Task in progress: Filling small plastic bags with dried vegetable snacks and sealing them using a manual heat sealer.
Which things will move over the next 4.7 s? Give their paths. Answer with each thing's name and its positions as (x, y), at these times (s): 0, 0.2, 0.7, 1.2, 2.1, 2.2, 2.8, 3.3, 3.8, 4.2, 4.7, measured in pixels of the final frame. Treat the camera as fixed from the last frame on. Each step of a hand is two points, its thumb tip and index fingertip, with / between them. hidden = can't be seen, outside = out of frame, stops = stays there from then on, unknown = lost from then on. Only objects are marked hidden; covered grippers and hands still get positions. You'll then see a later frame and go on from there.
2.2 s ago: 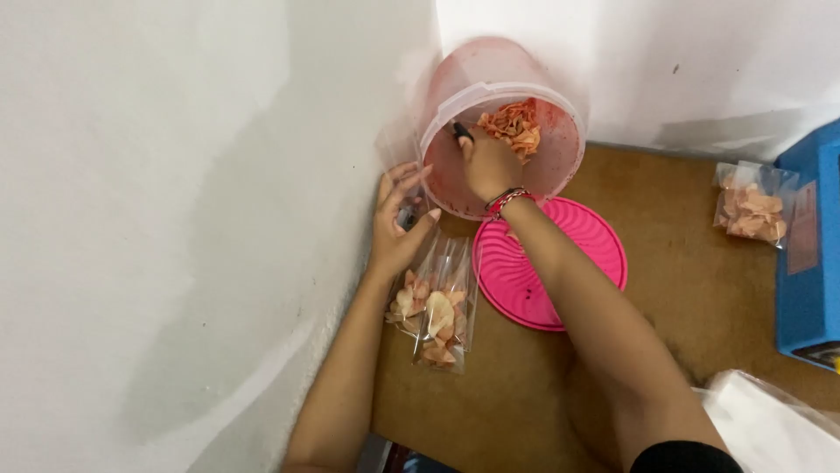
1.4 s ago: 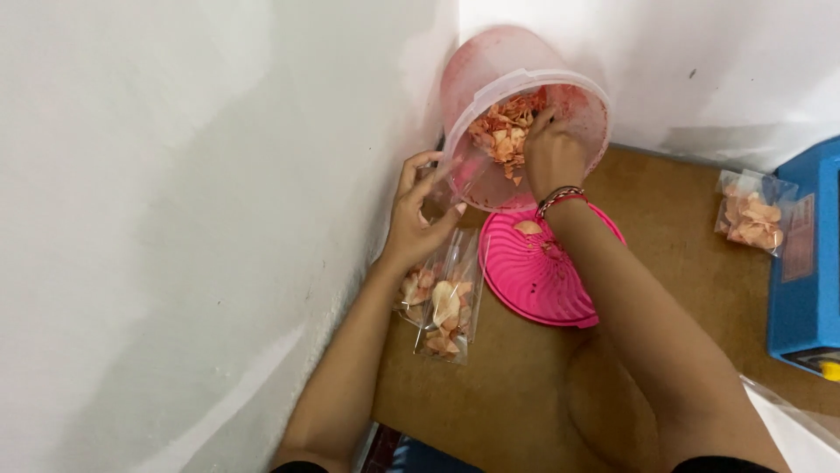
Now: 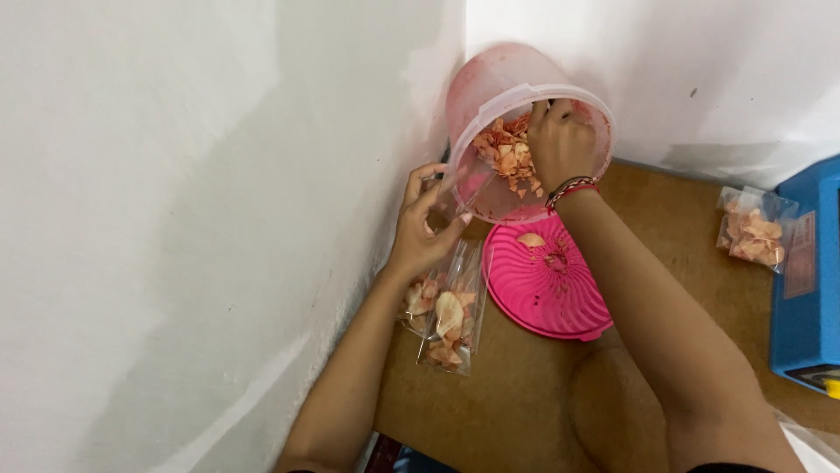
metal tongs with black handle: (549, 105) (552, 120) (545, 129) (532, 133) (518, 150) (534, 124) (529, 140) (536, 143) (525, 156) (537, 139) (527, 158)
right hand: (551, 117)/(552, 100) (558, 134)/(562, 113) (559, 149)/(564, 133) (531, 145)/(539, 144) (533, 159)/(537, 159) (552, 140)/(556, 122) (537, 162)/(541, 163) (542, 154)/(549, 158) (542, 165)/(534, 158) (551, 154)/(553, 153) (529, 166)/(540, 168)

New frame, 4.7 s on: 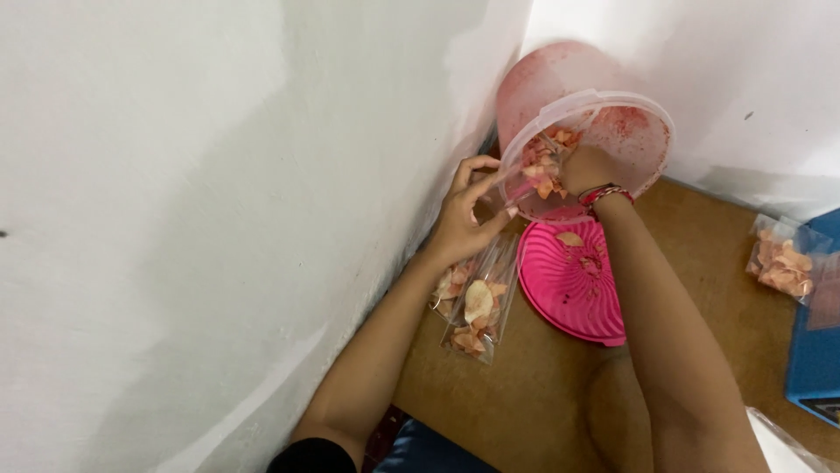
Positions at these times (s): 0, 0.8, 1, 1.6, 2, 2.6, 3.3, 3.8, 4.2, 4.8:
metal tongs with black handle: (564, 160) (590, 141) (599, 150) (607, 176) (594, 205) (582, 147) (537, 126) (536, 127) (528, 125) (559, 124)
translucent pink snack bucket: (583, 133) (582, 134) (582, 133) (580, 133) (580, 133) (580, 132) (590, 137) (599, 140) (587, 138) (595, 147)
right hand: (566, 169)/(575, 172) (606, 150)/(610, 147) (609, 162)/(619, 169) (614, 188)/(634, 188) (587, 221)/(610, 216) (592, 161)/(599, 172) (530, 122)/(539, 124) (529, 120)/(530, 126) (511, 137)/(531, 133) (564, 105)/(552, 120)

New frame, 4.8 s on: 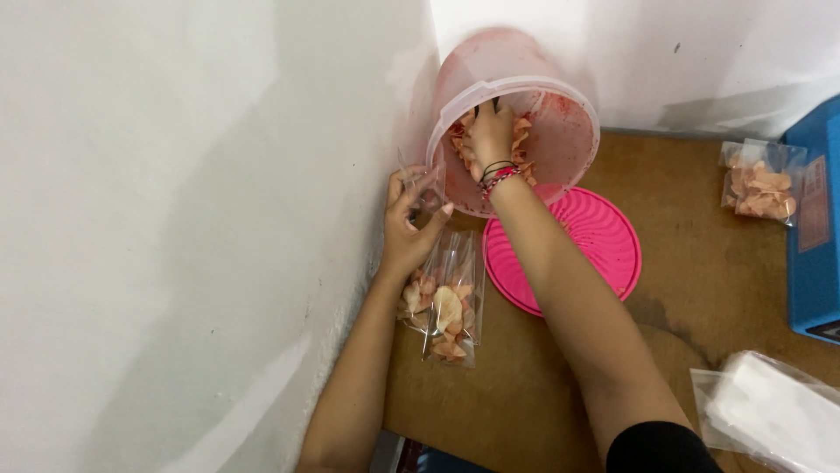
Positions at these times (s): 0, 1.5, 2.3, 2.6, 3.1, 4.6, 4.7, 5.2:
metal tongs with black handle: (487, 108) (499, 108) (497, 120) (501, 124) (513, 128) (468, 131) (468, 131) (460, 130)
translucent pink snack bucket: (512, 124) (508, 127) (499, 126) (502, 122) (505, 129) (498, 115) (497, 117) (491, 117)
right hand: (484, 89)/(480, 106) (467, 105)/(473, 123) (504, 133)/(513, 127) (509, 134)/(513, 137) (521, 127)/(535, 144) (470, 147)/(479, 143) (457, 150)/(476, 140) (448, 140)/(466, 137)

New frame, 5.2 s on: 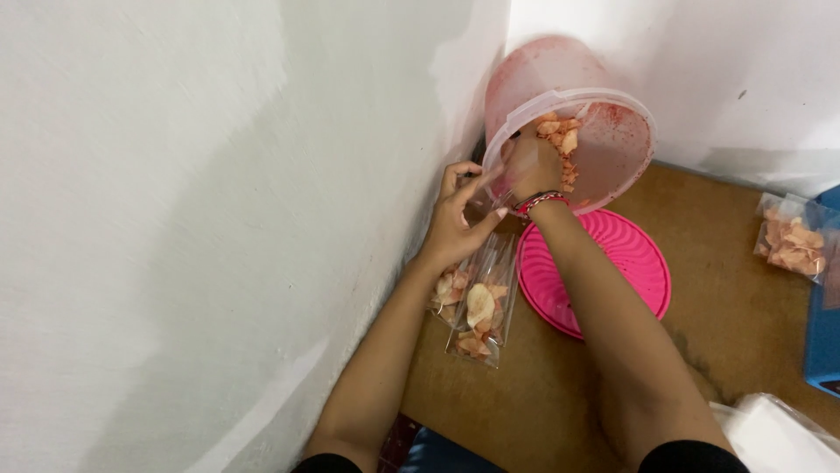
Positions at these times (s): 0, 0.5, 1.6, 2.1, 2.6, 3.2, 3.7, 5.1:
metal tongs with black handle: (517, 135) (530, 136) (555, 156) (567, 138) (554, 163) (565, 149) (550, 161) (582, 152)
right hand: (504, 143)/(521, 143) (532, 147)/(546, 138) (534, 174)/(560, 149) (586, 147)/(586, 157) (534, 164)/(545, 159) (576, 156)/(581, 165) (529, 169)/(547, 166) (595, 161)/(598, 168)

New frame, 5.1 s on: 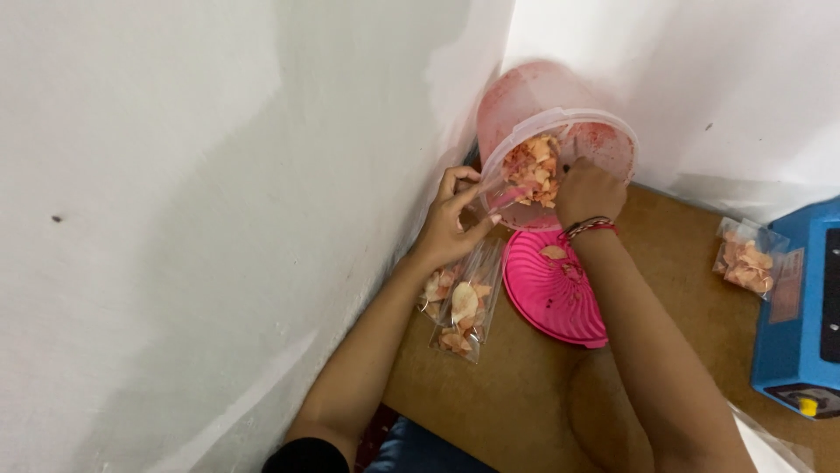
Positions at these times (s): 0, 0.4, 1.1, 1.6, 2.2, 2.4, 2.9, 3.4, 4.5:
metal tongs with black handle: (566, 167) (564, 173) (541, 187) (558, 184) (667, 222) (701, 232) (673, 231) (673, 228) (672, 225)
small clear plastic bag: (483, 200) (483, 198) (486, 199) (477, 196) (498, 225) (497, 238) (497, 244) stops
clump of orange chips: hidden hidden hidden hidden (612, 206) (638, 215) (610, 224) stops
left hand: (499, 217)/(499, 184) (500, 217)/(498, 185) (500, 219)/(499, 185) (494, 214)/(494, 179) (507, 251)/(509, 225) (510, 260)/(514, 236) (508, 269)/(515, 244) stops
right hand: (577, 176)/(580, 183) (559, 182)/(580, 185) (533, 193)/(553, 207) (552, 187)/(570, 189) (677, 228)/(679, 229) (724, 240)/(716, 249) (694, 237)/(680, 230) (691, 233)/(676, 228) (687, 229)/(682, 241)

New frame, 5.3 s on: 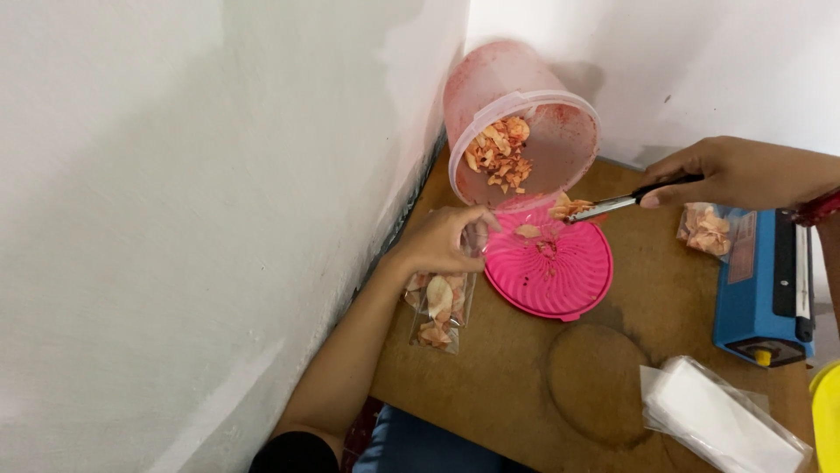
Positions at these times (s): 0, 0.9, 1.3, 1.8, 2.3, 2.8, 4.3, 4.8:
metal tongs with black handle: (630, 200) (578, 182) (674, 190) (564, 244) (628, 205) (598, 207) (570, 198) (548, 178)
small clear plastic bag: (475, 236) (480, 231) (474, 218) (474, 199) (477, 214) (476, 220) (469, 183) (467, 184)
clump of orange chips: (571, 208) (488, 233) (476, 221) (468, 204) (480, 216) (482, 223) (461, 195) (460, 198)
single pale orange chip: (528, 231) (528, 231) (528, 231) (525, 231) (573, 176) (551, 165) (476, 175) (472, 172)
left hand: (482, 267)/(498, 237) (495, 261)/(498, 227) (489, 248)/(486, 214) (492, 230)/(482, 196) (493, 237)/(489, 205) (493, 246)/(496, 215) (477, 212)/(472, 184) (473, 213)/(469, 178)
right hand: (642, 204)/(632, 209) (592, 192)/(582, 173) (674, 199)/(688, 189) (570, 255)/(577, 245) (635, 221)/(640, 204) (605, 223)/(601, 216) (590, 210)/(595, 203) (548, 193)/(570, 185)

